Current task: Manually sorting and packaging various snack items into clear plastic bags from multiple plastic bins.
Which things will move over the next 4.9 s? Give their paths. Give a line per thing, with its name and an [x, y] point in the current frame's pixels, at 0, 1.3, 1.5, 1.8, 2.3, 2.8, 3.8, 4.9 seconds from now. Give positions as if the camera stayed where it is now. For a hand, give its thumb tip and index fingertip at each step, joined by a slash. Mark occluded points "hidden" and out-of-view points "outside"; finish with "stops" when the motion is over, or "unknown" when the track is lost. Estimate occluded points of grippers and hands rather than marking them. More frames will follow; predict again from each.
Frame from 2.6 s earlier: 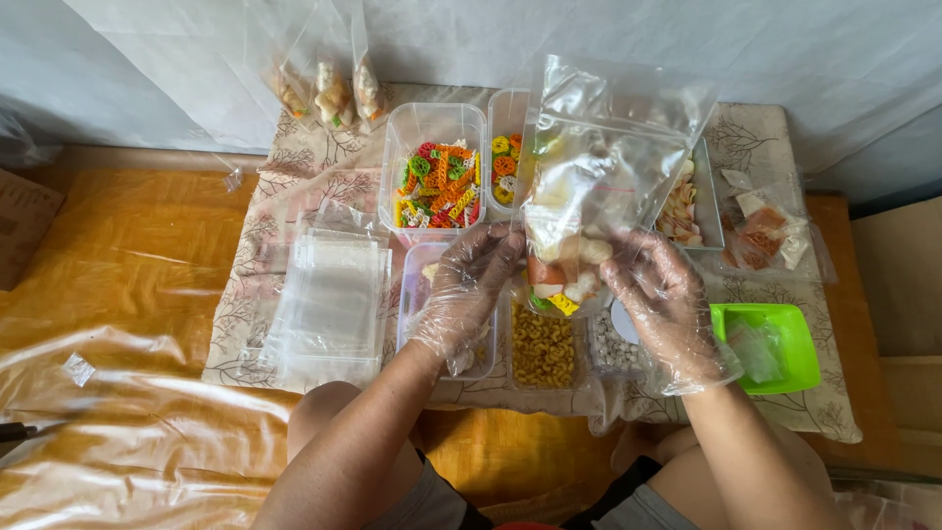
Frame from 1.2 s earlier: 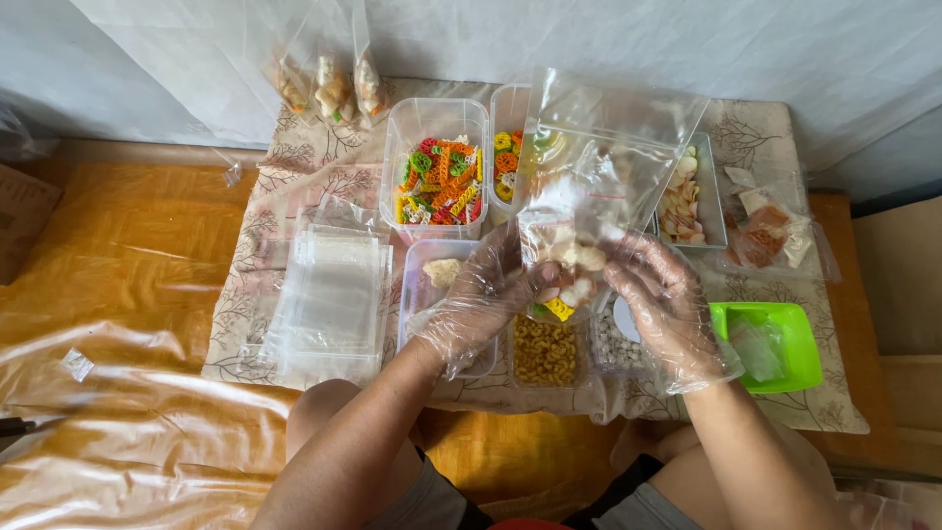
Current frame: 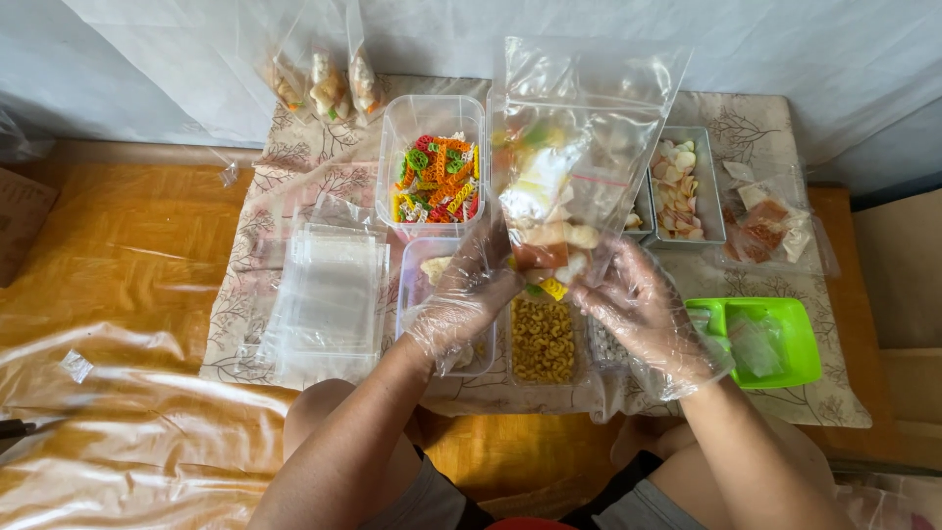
clear zip pouch of mixed snacks: [574, 169] [588, 166] [588, 170] [587, 176] [592, 181] [633, 192] [694, 211] [604, 180]
left hand: [525, 280]/[513, 193] [544, 279]/[539, 229] [532, 279]/[525, 213] [538, 262]/[538, 230] [545, 255]/[543, 225] [566, 263]/[560, 223] [605, 324]/[562, 224] [549, 243]/[519, 185]
right hand: [576, 296]/[597, 233] [617, 261]/[617, 247] [616, 260]/[616, 244] [610, 254]/[613, 242] [606, 248]/[610, 237] [603, 236]/[614, 207] [683, 274]/[617, 236] [597, 232]/[605, 222]

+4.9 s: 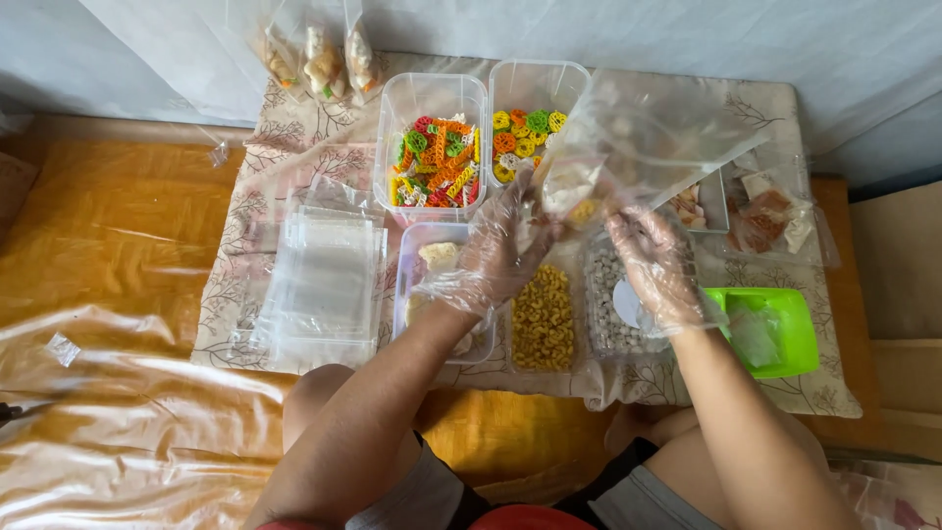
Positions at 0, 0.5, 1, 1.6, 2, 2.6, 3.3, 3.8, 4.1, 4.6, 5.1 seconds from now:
clear zip pouch of mixed snacks: [618, 159] [574, 186] [575, 206] stops
small empty clear zip bag: hidden hidden hidden hidden hidden [783, 317] [611, 268] [595, 290] [601, 298] [607, 293] [614, 291]
left hand: [556, 225]/[527, 163] [525, 199]/[526, 187] [513, 194]/[515, 165] [523, 215]/[527, 194] [525, 222]/[528, 204] [534, 221]/[540, 202] [593, 240]/[589, 231] [586, 265]/[585, 264] [587, 268]/[587, 270] [597, 252]/[598, 249] [612, 255]/[614, 259]
right hand: [605, 214]/[613, 205] [585, 216]/[592, 210] [651, 221]/[646, 194] [764, 321]/[777, 314] [748, 323]/[769, 317] [815, 323]/[810, 308] [643, 239]/[648, 228] [622, 280]/[618, 268] [630, 282]/[618, 278] [632, 280]/[625, 273] [641, 269]/[632, 267]

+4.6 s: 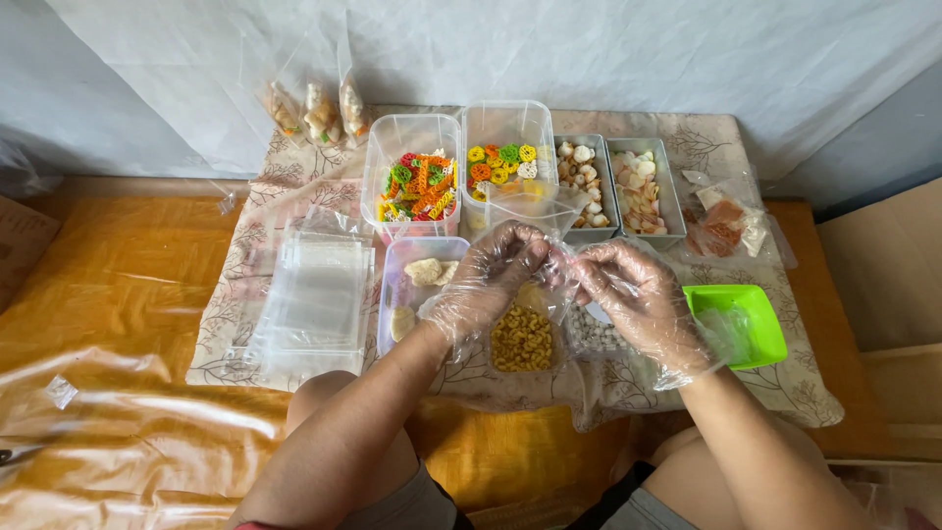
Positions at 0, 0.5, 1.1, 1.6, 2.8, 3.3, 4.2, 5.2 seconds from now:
left hand: [545, 243]/[546, 242] [555, 242]/[559, 247] [553, 239]/[543, 236] [550, 247]/[535, 257] [551, 260]/[537, 272] [551, 262]/[544, 270] [547, 258]/[539, 270] [551, 265]/[540, 278]
right hand: [578, 267]/[573, 263] [586, 258]/[580, 259] [572, 264]/[581, 258] [547, 267]/[553, 260] [556, 274]/[555, 259] [557, 271]/[554, 257] [550, 278]/[552, 255] [549, 279]/[553, 255]

